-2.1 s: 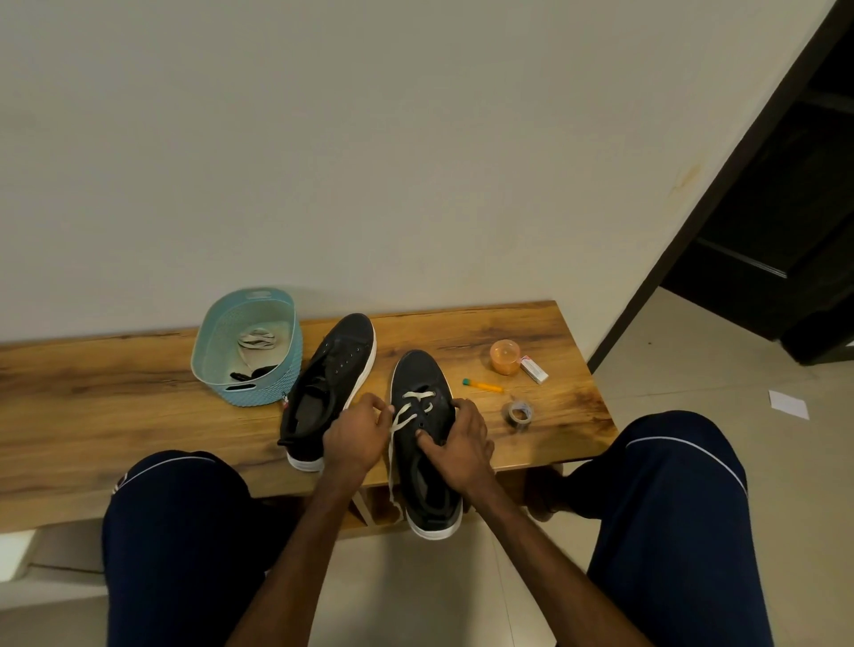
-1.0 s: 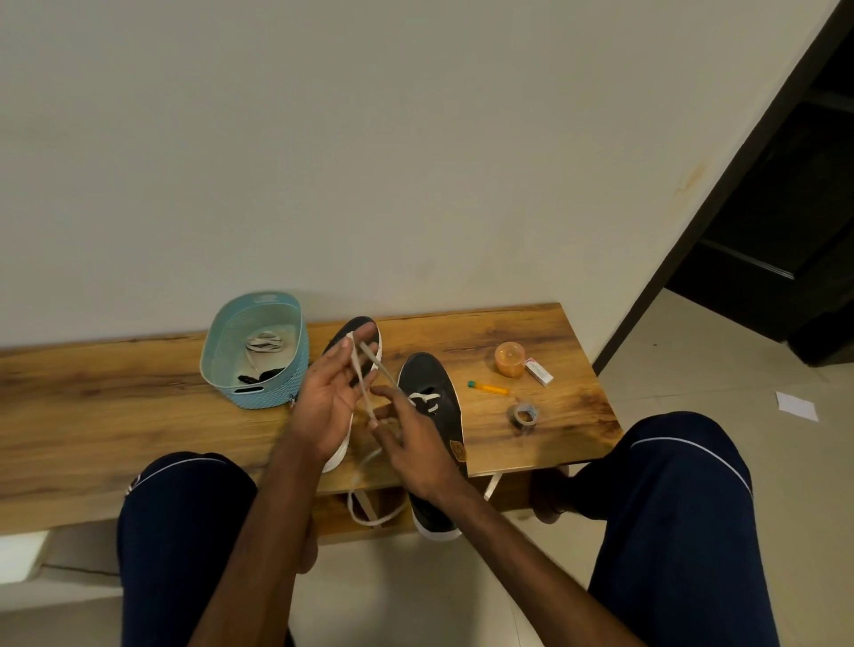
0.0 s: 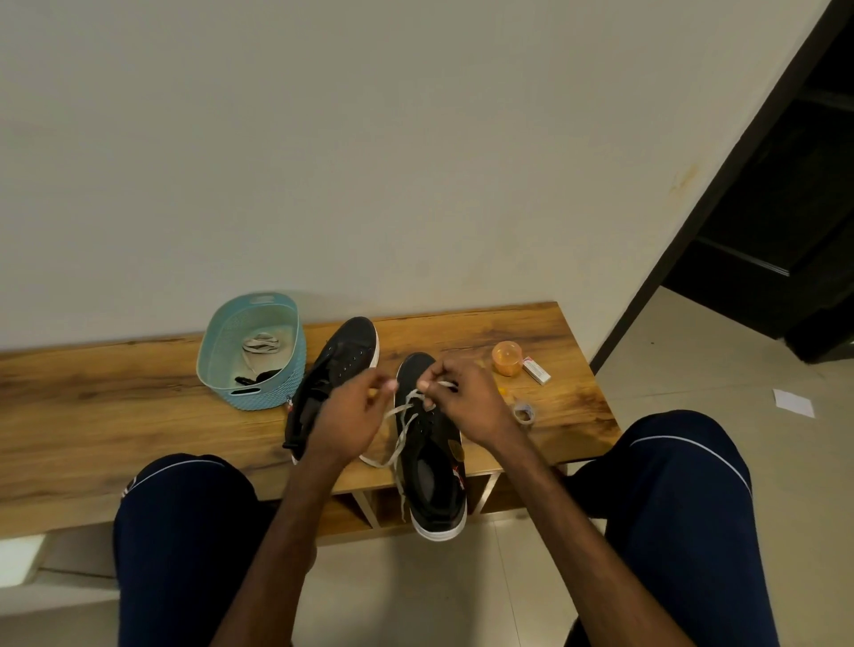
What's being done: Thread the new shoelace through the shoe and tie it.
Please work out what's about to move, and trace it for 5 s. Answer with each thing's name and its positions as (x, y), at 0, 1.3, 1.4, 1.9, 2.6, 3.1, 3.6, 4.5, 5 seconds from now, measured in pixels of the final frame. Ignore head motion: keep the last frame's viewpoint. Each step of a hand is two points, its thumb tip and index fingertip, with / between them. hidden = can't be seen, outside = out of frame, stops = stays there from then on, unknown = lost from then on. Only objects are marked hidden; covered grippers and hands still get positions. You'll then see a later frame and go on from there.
white shoelace: (400, 414) (415, 403) (414, 402) (431, 404) (426, 407) (429, 406) (443, 408) (437, 408) (426, 402)
left hand: (396, 386)/(400, 388) (408, 395)/(413, 399) (414, 399)/(413, 400) (433, 411)/(426, 411) (434, 428)/(403, 399) (433, 432)/(389, 404) (434, 434)/(394, 409) (432, 422)/(405, 399) (414, 415)/(411, 412)
right hand: (422, 380)/(420, 383) (426, 443)/(431, 411) (429, 430)/(431, 414) (453, 421)/(441, 407) (463, 391)/(457, 390) (459, 391)/(456, 388) (493, 406)/(494, 410) (465, 435)/(476, 443) (433, 414)/(431, 414)

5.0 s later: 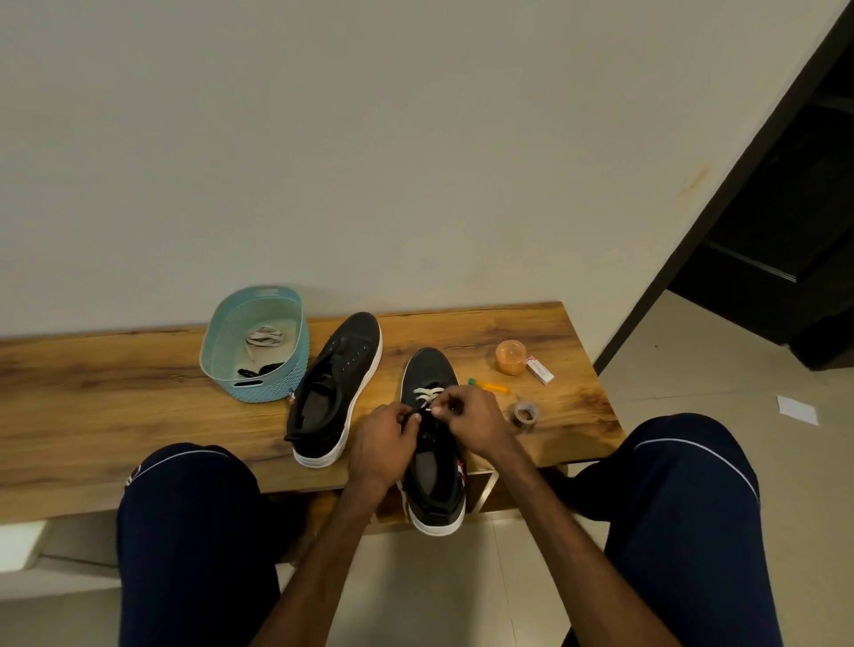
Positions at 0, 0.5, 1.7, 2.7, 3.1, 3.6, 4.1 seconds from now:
white shoelace: (428, 399) (423, 401) (426, 406) (418, 413) (382, 406) (376, 407) (396, 419)
left hand: (416, 412)/(413, 408) (411, 409)/(415, 411) (416, 418)/(411, 423) (398, 424)/(395, 441) (371, 360)/(390, 362) (337, 369)/(353, 372) (377, 379)/(383, 364)
right hand: (435, 411)/(433, 411) (426, 415)/(425, 415) (421, 439)/(452, 401) (424, 441)/(455, 406) (392, 415)/(393, 393) (413, 404)/(412, 400) (424, 409)/(425, 399)

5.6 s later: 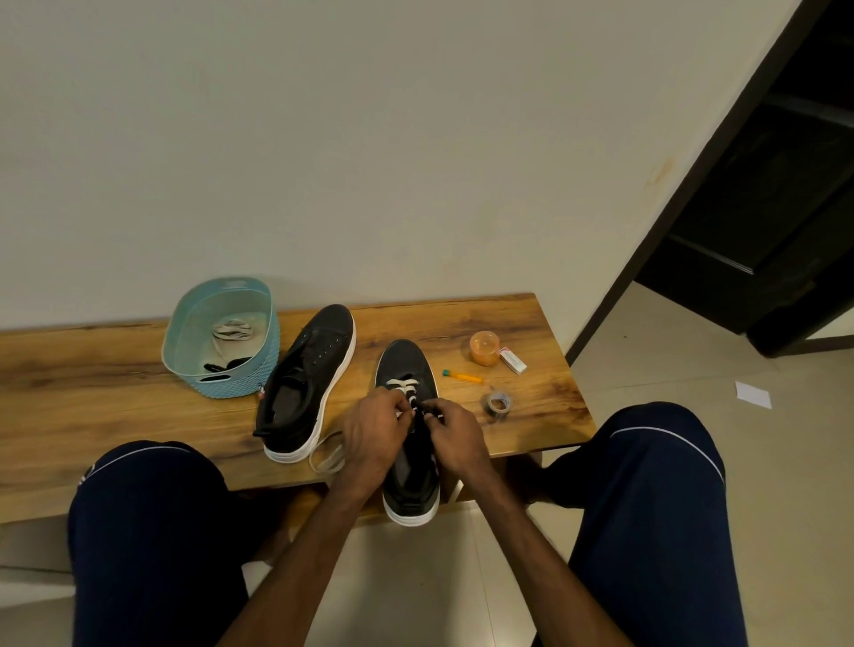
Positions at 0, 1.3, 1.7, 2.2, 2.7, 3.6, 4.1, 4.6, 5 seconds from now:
white shoelace: (406, 394) (414, 397) (421, 400) (401, 401) (406, 399) (400, 396) (395, 397) (398, 400) (372, 415)
left hand: (411, 403)/(408, 403) (414, 423)/(381, 381) (415, 426)/(375, 392) (380, 434)/(369, 439) (397, 416)/(380, 411) (387, 418)/(386, 412) (390, 411)/(392, 410) (371, 400)/(376, 404) (320, 382)/(332, 381)
right hand: (429, 413)/(421, 401) (460, 374)/(452, 370) (492, 338)/(483, 344) (427, 409)/(422, 407) (443, 409)/(439, 410) (410, 411)/(405, 391) (395, 412)/(401, 396) (389, 416)/(393, 400) (380, 427)/(391, 399)

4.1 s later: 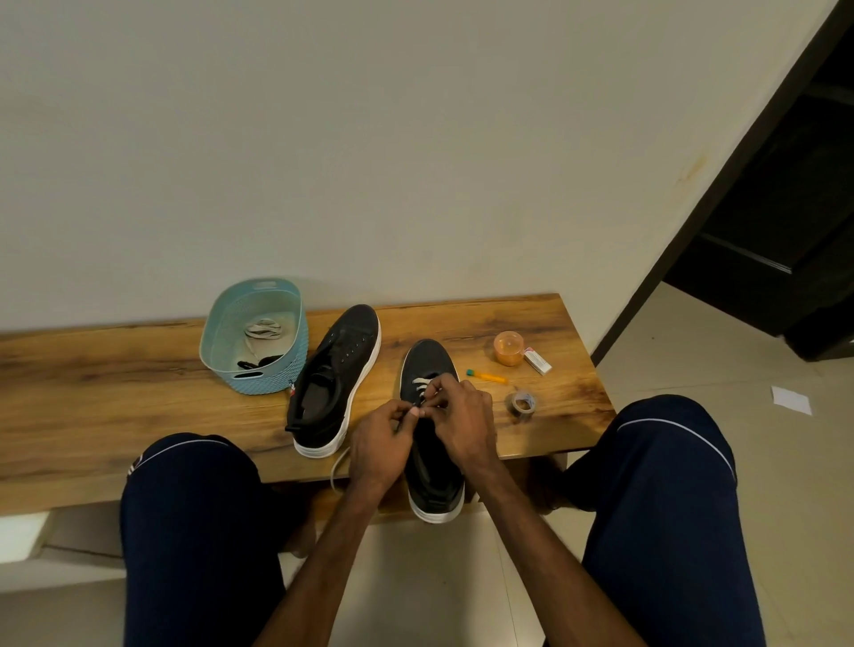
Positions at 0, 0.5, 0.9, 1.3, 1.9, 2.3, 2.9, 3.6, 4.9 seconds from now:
white shoelace: (420, 396) (423, 398) (398, 413) (417, 399) (403, 435) (418, 411) (395, 407) (408, 412) (428, 395)
left hand: (415, 409)/(417, 408) (397, 398)/(401, 402) (348, 380)/(360, 379) (399, 402)/(404, 413) (373, 483)/(377, 489) (408, 422)/(404, 419) (379, 356)/(396, 350) (357, 391)/(341, 416) (435, 411)/(432, 408)
right hand: (420, 411)/(426, 395) (415, 415)/(418, 399) (405, 425)/(416, 398) (411, 427)/(434, 389) (415, 434)/(449, 388) (417, 434)/(446, 391) (401, 404)/(400, 389) (455, 403)/(437, 395) (451, 410)/(444, 406)

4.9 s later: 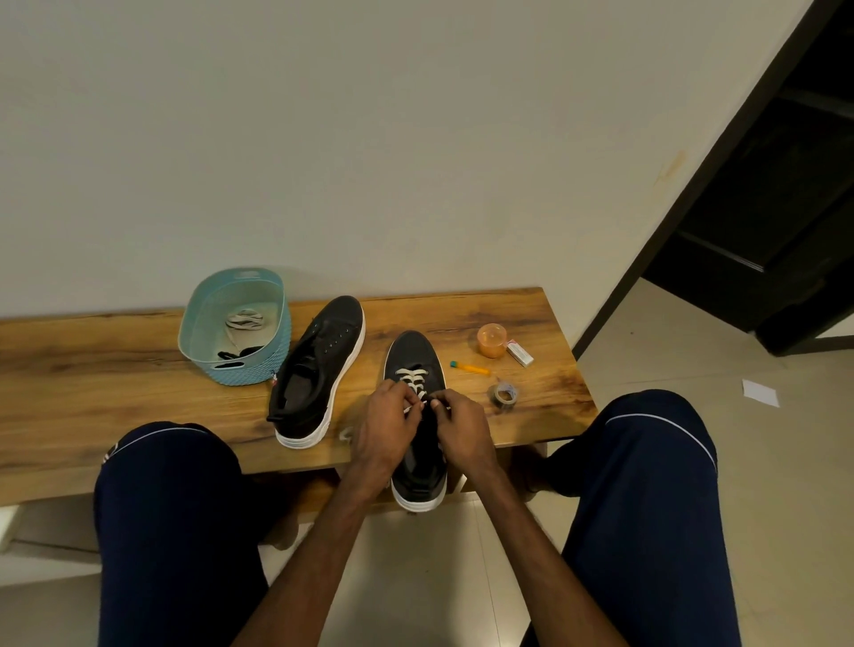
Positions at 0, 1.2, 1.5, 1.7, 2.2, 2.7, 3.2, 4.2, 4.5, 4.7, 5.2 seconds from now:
white shoelace: (412, 386) (429, 394) (411, 393) (419, 397) (421, 398) (417, 395) (423, 365) (432, 391) (431, 382) (431, 388) (432, 370)
left hand: (419, 401)/(416, 398) (422, 413)/(376, 381) (422, 416)/(386, 400) (419, 413)/(388, 401) (407, 410)/(396, 433) (385, 351)/(406, 354) (405, 293)/(384, 257) (433, 305)/(413, 319) (431, 322)/(410, 334) (415, 323)/(398, 333) (422, 321)/(403, 329)
right hand: (435, 400)/(428, 396) (525, 325)/(518, 325) (434, 404)/(435, 405) (455, 382)/(447, 393) (470, 394)/(471, 414) (471, 362)/(460, 352) (439, 270)/(430, 265) (428, 296)/(426, 300) (434, 296)/(443, 287) (420, 322)/(413, 327) (436, 335)/(426, 318)

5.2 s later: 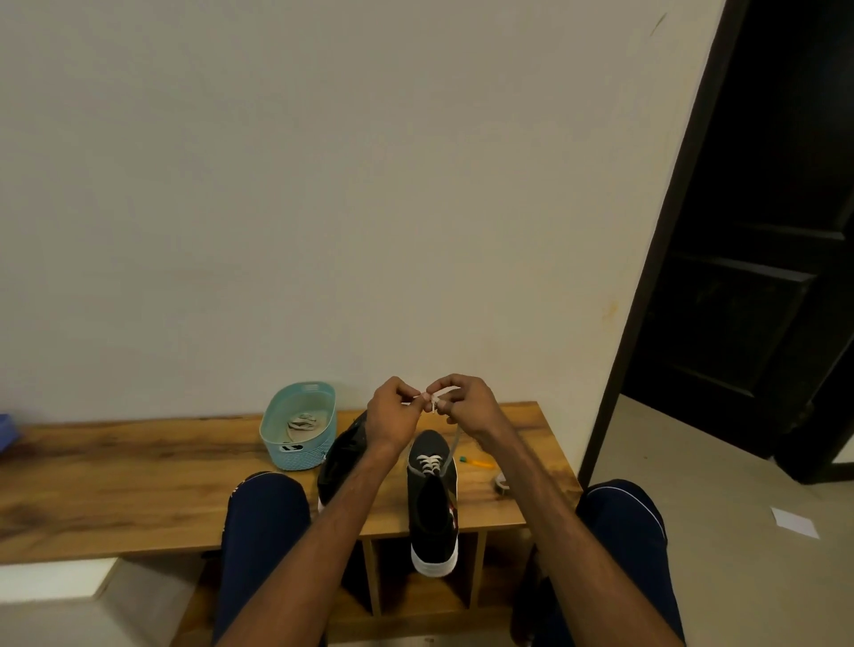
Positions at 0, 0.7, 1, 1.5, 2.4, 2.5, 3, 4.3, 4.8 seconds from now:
white shoelace: (435, 427) (429, 414) (428, 446) (428, 463) (429, 470) (429, 463) (429, 465) (432, 454) (427, 454)
left hand: (429, 394)/(417, 398) (383, 396)/(382, 399) (320, 433)/(325, 433) (424, 477)/(419, 469) (398, 478)/(400, 484) (404, 463)/(412, 467) (398, 454)/(408, 455) (425, 460)/(427, 455) (429, 461)/(424, 456)
right hand: (438, 405)/(432, 394) (468, 386)/(465, 391) (527, 418)/(519, 420) (443, 463)/(447, 456) (460, 471)/(455, 477) (456, 455)/(449, 459) (462, 455)/(453, 456) (438, 460)/(438, 456) (435, 449)/(431, 462)

